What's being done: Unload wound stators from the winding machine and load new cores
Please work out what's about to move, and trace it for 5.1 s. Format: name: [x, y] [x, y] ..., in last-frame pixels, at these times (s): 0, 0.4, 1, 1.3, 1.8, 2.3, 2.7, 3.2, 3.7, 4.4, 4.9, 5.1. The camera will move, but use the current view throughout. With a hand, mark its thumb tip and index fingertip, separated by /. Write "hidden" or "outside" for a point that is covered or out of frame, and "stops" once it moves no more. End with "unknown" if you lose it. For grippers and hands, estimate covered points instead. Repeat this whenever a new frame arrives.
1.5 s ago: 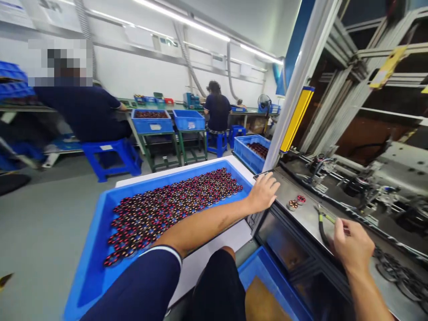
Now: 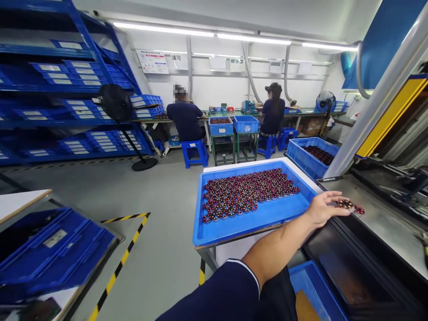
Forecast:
copper-wound stator: [346, 205] [386, 305] outside outside outside outside outside outside outside outside outside outside
left hand: [357, 215]/[343, 197] [384, 320]/[387, 277] outside outside outside outside outside outside outside outside outside outside

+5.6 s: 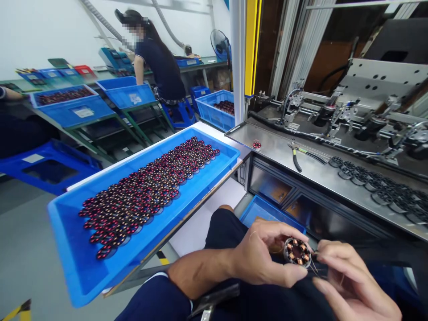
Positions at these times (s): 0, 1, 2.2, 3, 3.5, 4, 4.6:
copper-wound stator: [298, 253] [310, 261] [322, 267] [315, 258] [318, 264] [322, 261] [316, 256]
left hand: [308, 283]/[313, 247] [331, 302]/[319, 249] [309, 263]/[315, 258] [323, 289]/[323, 246] [314, 303]/[320, 259] [319, 269]/[323, 258] [307, 282]/[305, 233]
right hand: [315, 276]/[320, 265] [324, 269]/[323, 273] [343, 278]/[339, 278] [319, 251]/[312, 258] [332, 268]/[330, 269] [340, 279]/[352, 263] [339, 269]/[338, 270]

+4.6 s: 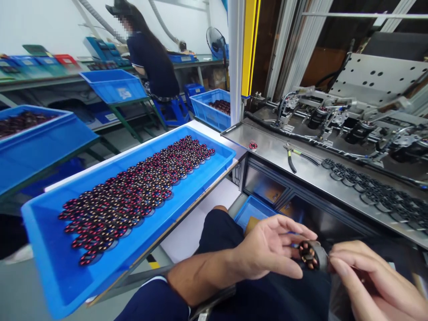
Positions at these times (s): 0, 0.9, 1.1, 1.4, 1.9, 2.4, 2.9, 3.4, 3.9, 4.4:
copper-wound stator: [312, 256] [306, 271] [303, 241] [305, 255] [310, 240] [308, 233] [318, 257] [312, 253] [309, 254] [300, 265]
left hand: [304, 281]/[302, 233] [300, 248]/[308, 284] [302, 263]/[300, 232] [299, 223]/[319, 276] [313, 260]/[301, 228] [314, 257]/[294, 229] [316, 283]/[311, 229] [319, 285]/[320, 243] [312, 271]/[332, 248] [306, 283]/[315, 267]

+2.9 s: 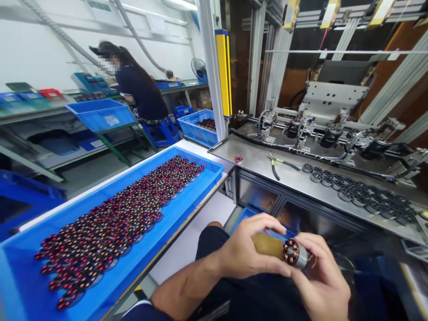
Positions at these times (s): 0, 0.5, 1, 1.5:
copper-wound stator: [295, 253] [290, 251] [286, 252] [279, 264]
left hand: [293, 277]/[288, 229] [296, 279]/[297, 240] [291, 268]/[302, 242] [285, 279]/[291, 263]
right hand: [287, 260]/[294, 243] [307, 268]/[307, 271] [329, 266]/[325, 266] [315, 276]/[314, 259]

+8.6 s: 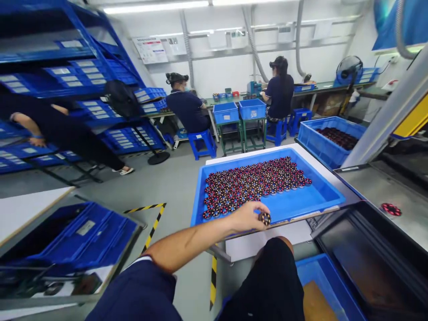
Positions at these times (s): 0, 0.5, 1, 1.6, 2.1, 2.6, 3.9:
copper-wound stator: [265, 218] [263, 198] hidden hidden hidden hidden hidden
red-wound stator: [391, 210] [391, 210] [391, 210] [412, 216] outside hidden outside
left hand: [269, 232]/[270, 217] [266, 206]/[268, 196] [362, 202]/[363, 189] outside outside unknown

